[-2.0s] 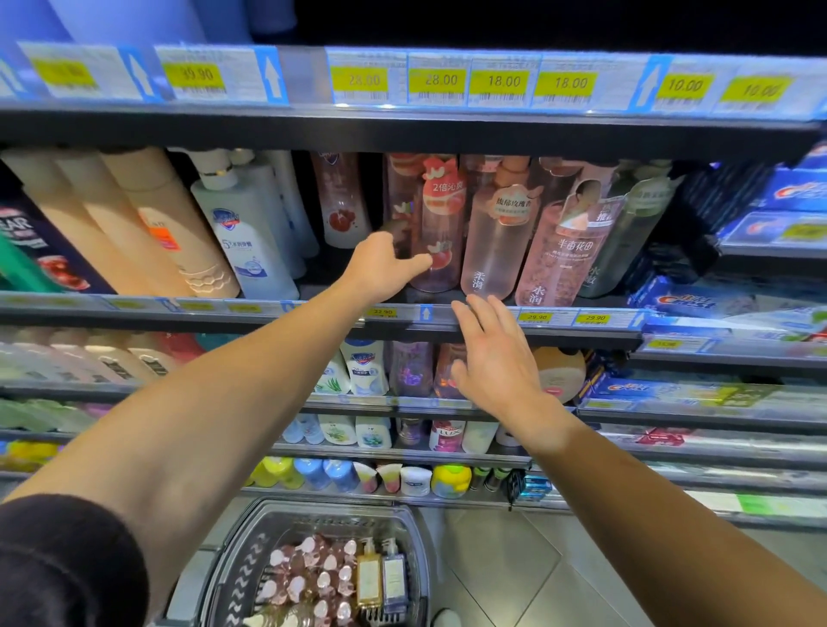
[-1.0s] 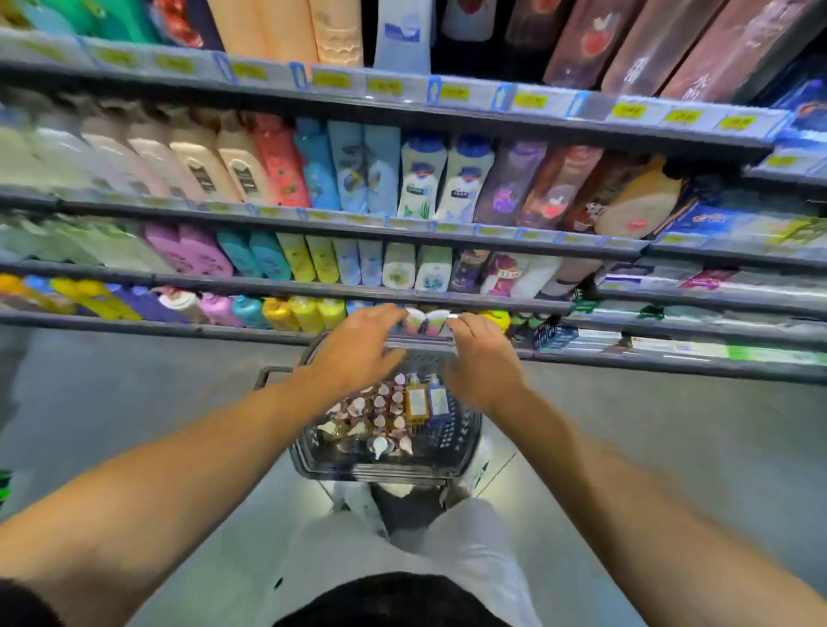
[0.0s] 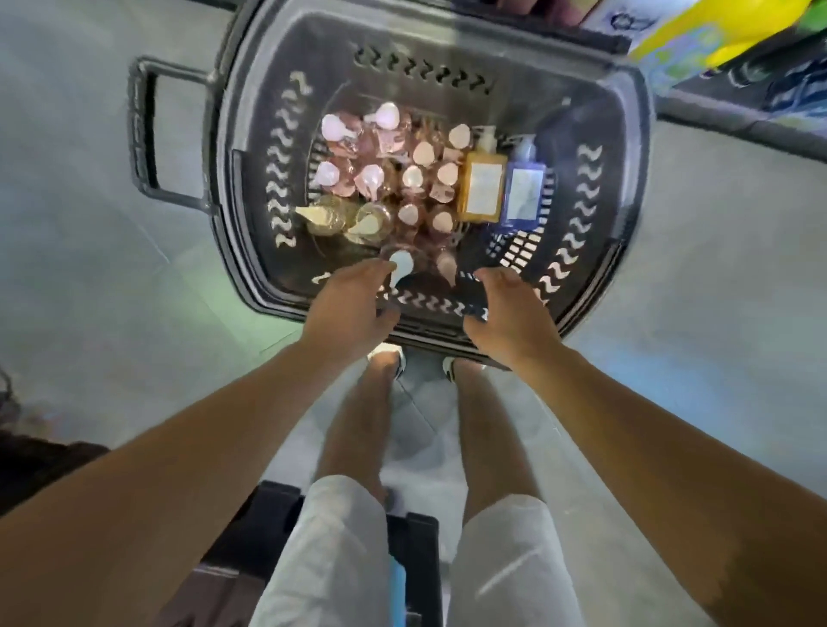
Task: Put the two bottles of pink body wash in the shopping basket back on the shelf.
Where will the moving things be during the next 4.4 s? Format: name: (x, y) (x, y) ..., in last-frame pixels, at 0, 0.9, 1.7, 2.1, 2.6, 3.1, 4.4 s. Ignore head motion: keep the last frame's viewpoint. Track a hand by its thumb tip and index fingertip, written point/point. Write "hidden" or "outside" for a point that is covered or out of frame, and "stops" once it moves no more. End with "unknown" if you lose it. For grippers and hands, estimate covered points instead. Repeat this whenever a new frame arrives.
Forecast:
pink Safeguard body wash bottle: (402, 265) (405, 264) (354, 376) hidden hidden hidden hidden
left hand: (391, 301)/(391, 263) (397, 270)/(419, 250) unknown
right hand: (467, 313)/(478, 268) (456, 268)/(450, 256) unknown

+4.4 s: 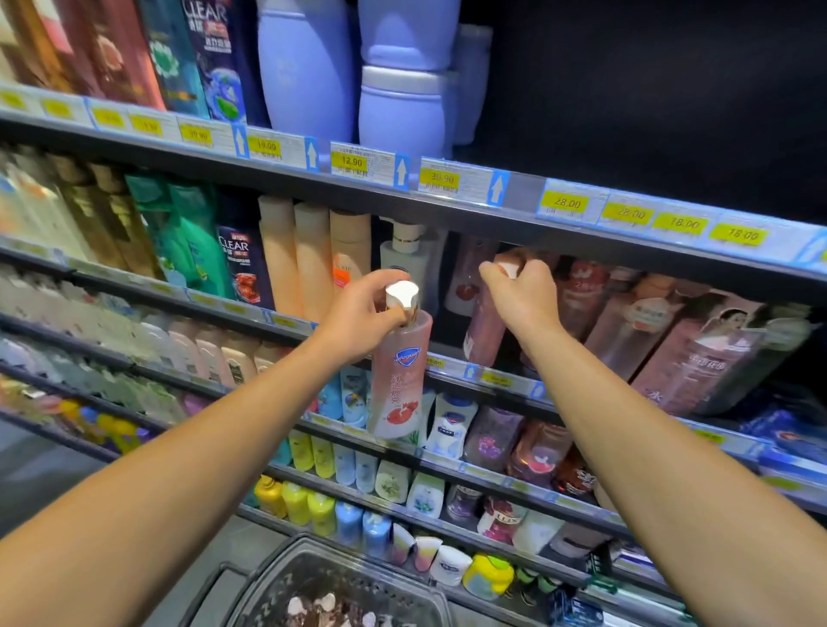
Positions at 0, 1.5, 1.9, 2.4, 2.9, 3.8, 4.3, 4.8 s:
pink Safeguard body wash bottle: (399, 368) (420, 370) (418, 365) (456, 314) (473, 319) (474, 305) (469, 297) (462, 289)
pink LUX body wash bottle: (490, 317) (510, 321) (521, 326) stops
left hand: (406, 311)/(409, 276) (430, 317)/(433, 286) (430, 310)/(430, 281) (463, 259)/(489, 223) (459, 290)/(496, 256) (490, 253)/(477, 263) (465, 287)/(448, 287) (476, 308)/(444, 303)
right hand: (485, 266)/(498, 273) (495, 321)/(538, 311) (513, 327)/(549, 315) (513, 347)/(563, 316) (511, 350)/(563, 320) (514, 344)/(556, 322) (514, 346)/(552, 324) (509, 351)/(545, 331)

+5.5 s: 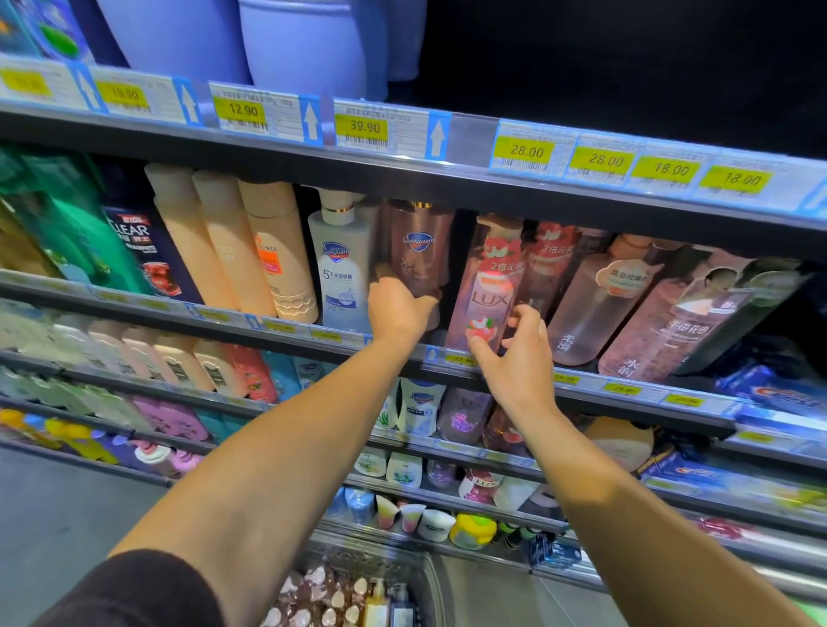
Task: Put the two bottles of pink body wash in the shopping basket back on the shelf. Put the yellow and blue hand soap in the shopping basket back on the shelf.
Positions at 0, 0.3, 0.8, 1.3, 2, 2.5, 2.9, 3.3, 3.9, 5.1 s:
pink Safeguard body wash bottle: (417, 260) (417, 258) (418, 297) stops
yellow hand soap pump bottle: (376, 612) (376, 612) (376, 612) (376, 612) (376, 612) (376, 612) (376, 612) outside outside outside
blue hand soap pump bottle: (402, 614) (402, 614) (402, 614) (402, 614) (402, 614) (402, 614) (402, 614) (402, 614) (402, 614) outside
left hand: (435, 296)/(402, 296) (429, 296)/(403, 294) (400, 375)/(381, 339) (277, 564)/(278, 495) outside outside outside/(328, 613) outside/(339, 607) outside/(347, 616) outside/(324, 625)
right hand: (470, 332)/(508, 310) (469, 336)/(510, 311) (440, 417)/(482, 368) (343, 580)/(382, 507) outside outside (371, 613)/(377, 606) (371, 586)/(386, 592) (377, 604)/(378, 604) outside

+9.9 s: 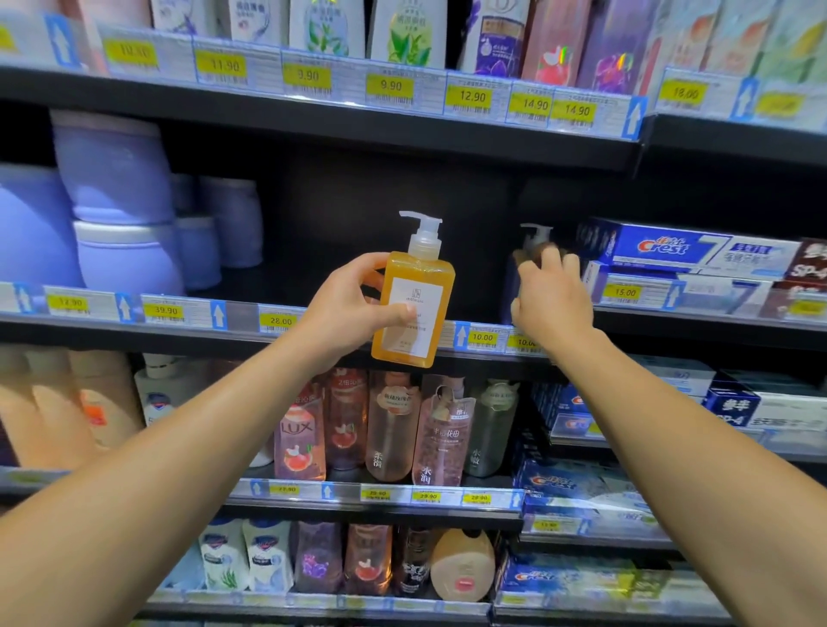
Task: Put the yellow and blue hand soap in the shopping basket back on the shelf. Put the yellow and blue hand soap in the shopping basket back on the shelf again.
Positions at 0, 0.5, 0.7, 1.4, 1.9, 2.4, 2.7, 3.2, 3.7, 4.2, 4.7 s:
yellow hand soap pump bottle: (412, 310) (412, 309) (421, 287) (462, 286) (469, 285) (473, 282) (478, 282) (477, 283) (479, 278) (479, 278) hidden
left hand: (414, 307)/(404, 257) (415, 305)/(404, 257) (422, 288)/(412, 236) (462, 293)/(449, 274) (466, 290)/(486, 244) (469, 274)/(491, 239) (476, 274)/(495, 239) (479, 273)/(497, 238) (476, 279)/(470, 253) (232, 506)/(239, 439) outside
right hand: (520, 301)/(528, 274) (507, 302)/(511, 267) (505, 288)/(510, 258) (490, 380)/(508, 320) (492, 380)/(511, 323) (494, 381)/(509, 322) (492, 381)/(508, 322) (492, 383)/(508, 323) (480, 381)/(502, 308) (306, 534)/(322, 449) outside

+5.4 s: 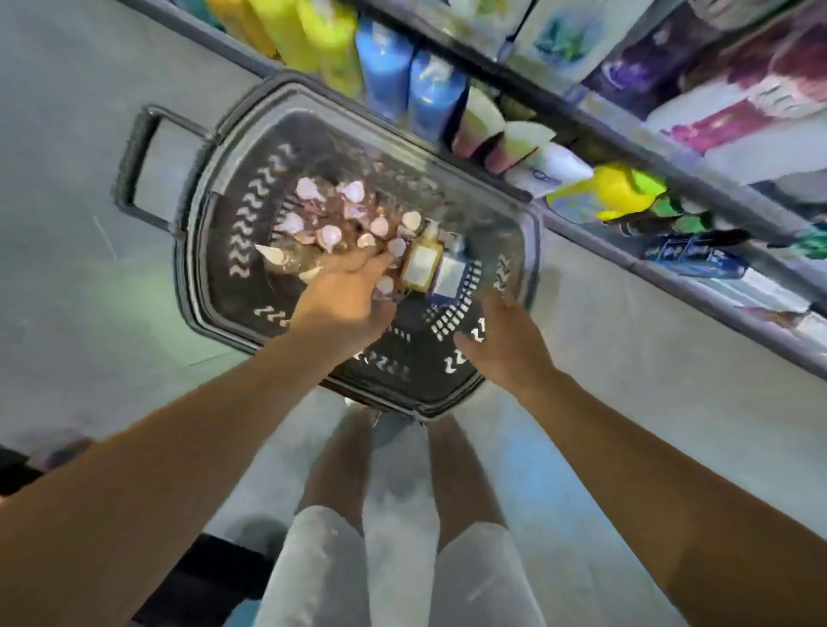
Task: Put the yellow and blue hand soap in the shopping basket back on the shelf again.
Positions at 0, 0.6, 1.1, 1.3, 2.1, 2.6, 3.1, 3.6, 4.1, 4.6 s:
yellow hand soap pump bottle: (420, 264) (417, 267) (419, 269) (425, 262) (387, 273) (376, 273) (355, 257) hidden hidden hidden
blue hand soap pump bottle: (450, 278) (450, 278) (450, 278) (450, 278) (449, 262) (442, 281) (543, 298) hidden hidden hidden
left hand: (391, 298)/(387, 245) (387, 263)/(385, 234) (393, 271)/(390, 240) (412, 278)/(408, 242) (387, 269)/(374, 241) (377, 272)/(372, 247) (359, 272)/(341, 185) unknown
right hand: (457, 331)/(473, 293) (423, 240)/(430, 244) (430, 232)/(433, 249) (449, 239)/(445, 250) (424, 274)/(464, 254) (424, 285)/(466, 259) (496, 329)/(591, 230) unknown

